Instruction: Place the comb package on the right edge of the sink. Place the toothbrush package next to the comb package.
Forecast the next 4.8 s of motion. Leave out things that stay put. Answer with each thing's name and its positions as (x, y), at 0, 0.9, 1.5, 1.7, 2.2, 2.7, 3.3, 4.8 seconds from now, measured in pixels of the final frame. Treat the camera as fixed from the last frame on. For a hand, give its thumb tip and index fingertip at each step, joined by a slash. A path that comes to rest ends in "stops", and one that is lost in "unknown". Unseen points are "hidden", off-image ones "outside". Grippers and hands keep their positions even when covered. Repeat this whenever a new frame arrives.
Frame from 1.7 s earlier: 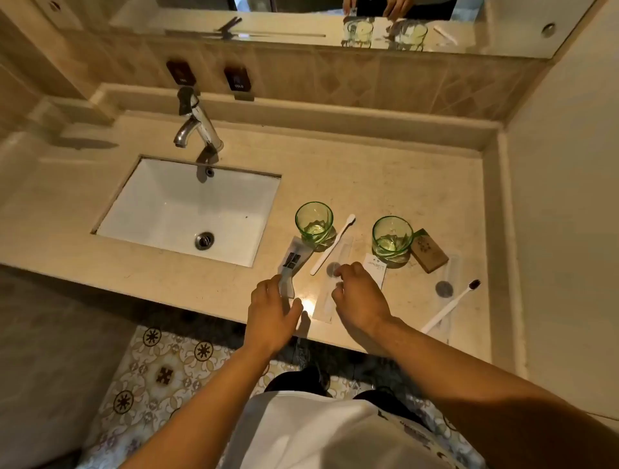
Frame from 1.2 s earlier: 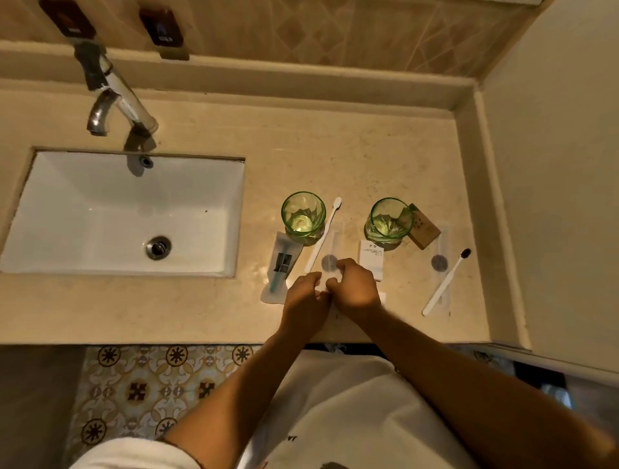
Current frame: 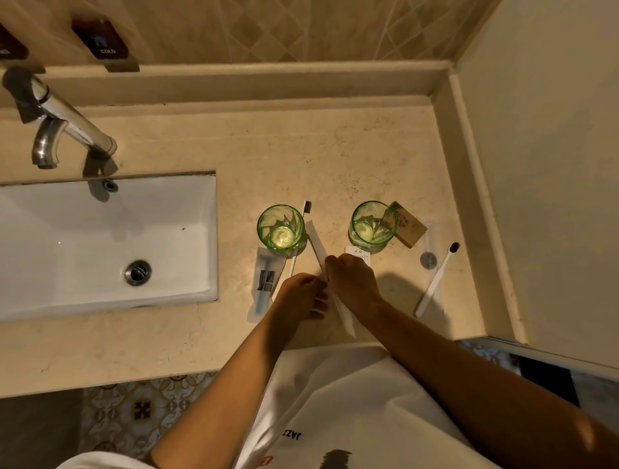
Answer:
long translucent packet with round gray logo: (328, 274) (405, 158) (417, 141) (419, 140) (417, 143) (430, 139) stops
left hand: (320, 281)/(325, 286) (393, 165)/(394, 159) (402, 138)/(403, 141) (403, 132)/(403, 136) (406, 139)/(413, 131) (416, 140)/(428, 121) (419, 149)/(424, 131) (415, 304)/(426, 283)
right hand: (331, 259)/(329, 273) (411, 175)/(404, 172) (420, 156)/(430, 156) (423, 152)/(432, 153) (410, 171)/(418, 159) (416, 161)/(433, 149) (421, 180)/(424, 170) (428, 293)/(444, 287)

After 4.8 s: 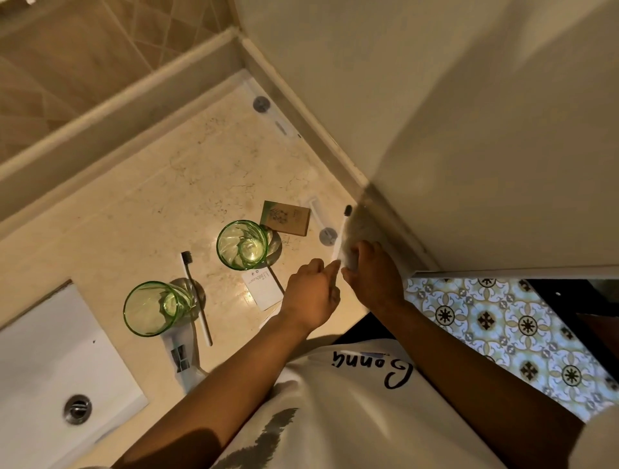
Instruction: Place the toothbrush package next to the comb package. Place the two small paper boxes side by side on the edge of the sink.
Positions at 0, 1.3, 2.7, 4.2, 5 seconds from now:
long translucent packet with round gray logo: (330, 243) (310, 194) (247, 131) stops
left hand: (333, 289)/(336, 259) (300, 194)/(299, 204) (238, 128)/(235, 124) (212, 163)/(220, 166) (242, 305)/(248, 298)
right hand: (343, 267)/(356, 252) (321, 228)/(327, 217) (265, 155)/(269, 145) (277, 185)/(273, 183) (275, 291)/(275, 288)

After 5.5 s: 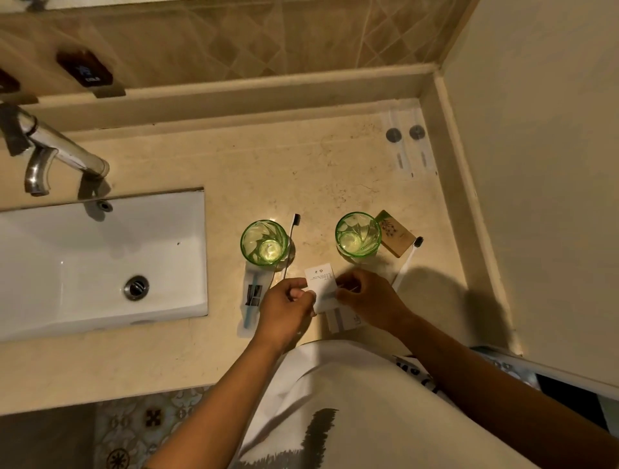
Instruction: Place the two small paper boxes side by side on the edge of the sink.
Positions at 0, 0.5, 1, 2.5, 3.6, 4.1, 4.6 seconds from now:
small white paper box: (322, 287) (322, 244) (360, 201) (367, 110) stops
small white paper box: (344, 318) (344, 318) (344, 318) hidden (348, 315) (341, 289) (341, 216)
left hand: (311, 297)/(309, 283) (308, 252)/(306, 231) (349, 181)/(343, 170) (363, 120)/(361, 118) (330, 297)/(331, 299) (323, 296)/(322, 286) (334, 220)/(336, 222)
right hand: (336, 290)/(336, 280) (340, 251)/(342, 252) (375, 195)/(369, 179) (378, 120)/(383, 117) (364, 307)/(364, 295) (359, 273)/(359, 265) (360, 202)/(364, 193)

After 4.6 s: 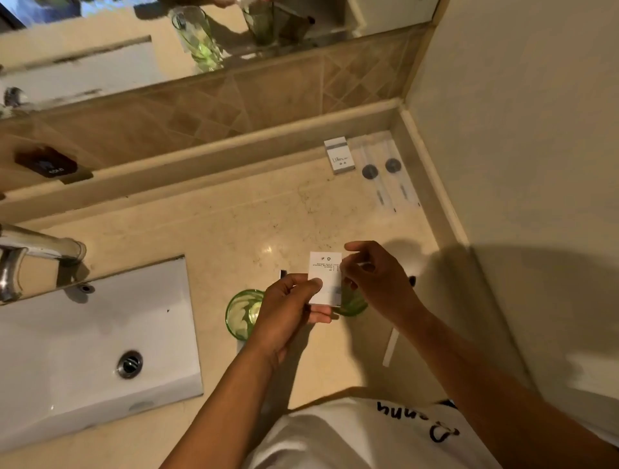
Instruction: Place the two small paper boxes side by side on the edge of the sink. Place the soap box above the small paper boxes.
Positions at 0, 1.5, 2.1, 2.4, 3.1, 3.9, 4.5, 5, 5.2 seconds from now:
small white paper box: (325, 278) (318, 179) (320, 162) stops
brown and green soap box: (384, 278) (384, 278) (384, 278) (384, 278) (384, 278) (383, 278) (360, 220) (336, 171) (330, 153)
left hand: (318, 286)/(321, 286) (319, 199)/(318, 188) (322, 180)/(319, 172) (323, 177)/(320, 169) (316, 208)/(322, 205) (328, 311)/(333, 317) (342, 216)/(340, 202) (320, 176)/(316, 165) (313, 166)/(312, 153)
right hand: (343, 263)/(346, 250) (344, 172)/(338, 159) (336, 172)/(337, 159) (337, 171)/(337, 160) (363, 208)/(359, 198) (387, 305)/(395, 280) (371, 240)/(368, 212) (346, 186)/(349, 166) (340, 164)/(341, 146)

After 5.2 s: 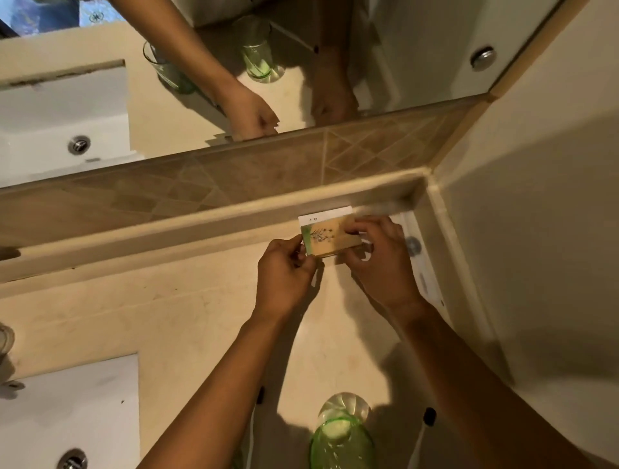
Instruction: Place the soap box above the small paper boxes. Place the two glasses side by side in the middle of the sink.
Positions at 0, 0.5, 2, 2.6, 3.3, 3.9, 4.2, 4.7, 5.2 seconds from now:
green drinking glass: (342, 441) (342, 441) (342, 441) (327, 413) (276, 321) (271, 314) (241, 297) (222, 252) (223, 247)
left hand: (308, 253)/(308, 233) (311, 243)/(306, 220) outside outside/(297, 452) (246, 356)/(250, 341) (232, 337)/(239, 324) (211, 339)/(214, 314) (199, 297)/(200, 271) (192, 292)/(194, 272)
right hand: (344, 249)/(347, 226) (344, 236)/(347, 218) outside (353, 461)/(356, 445) (294, 357)/(300, 344) (281, 351)/(289, 318) (252, 337)/(258, 304) (234, 286)/(235, 251) (238, 283)/(244, 252)

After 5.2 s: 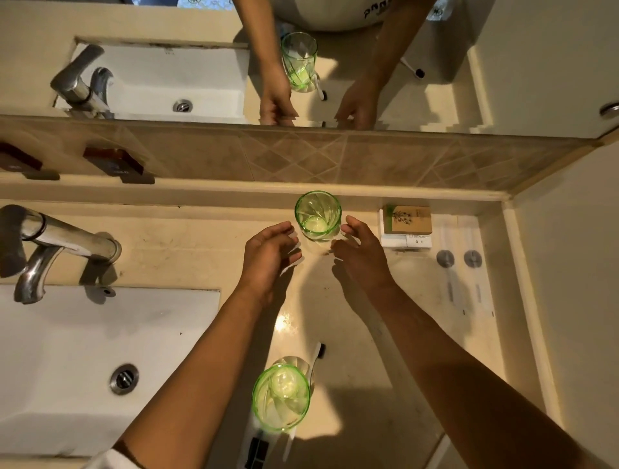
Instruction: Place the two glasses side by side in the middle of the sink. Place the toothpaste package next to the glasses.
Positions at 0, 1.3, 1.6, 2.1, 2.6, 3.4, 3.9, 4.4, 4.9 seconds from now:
green drinking glass: (281, 395) (277, 359) (274, 312) (265, 249) (257, 221) (256, 212) stops
translucent toiletry packet with black label: (257, 452) (257, 452) (257, 452) (257, 452) (257, 452) (257, 452) (257, 452) (261, 444) (326, 346)
left hand: (293, 244)/(294, 230) (238, 382)/(250, 373) (243, 342)/(250, 327) (242, 274)/(244, 254) (237, 242)/(239, 223) (227, 249)/(231, 237) (228, 416)/(234, 411) (252, 448)/(251, 434) (305, 355)/(310, 336)
right hand: (333, 246)/(340, 223) (303, 391)/(301, 369) (286, 345)/(295, 321) (268, 280)/(283, 254) (259, 259)/(275, 232) (264, 261)/(267, 246) (287, 423)/(284, 434) (263, 450)/(262, 450) (330, 350)/(335, 340)

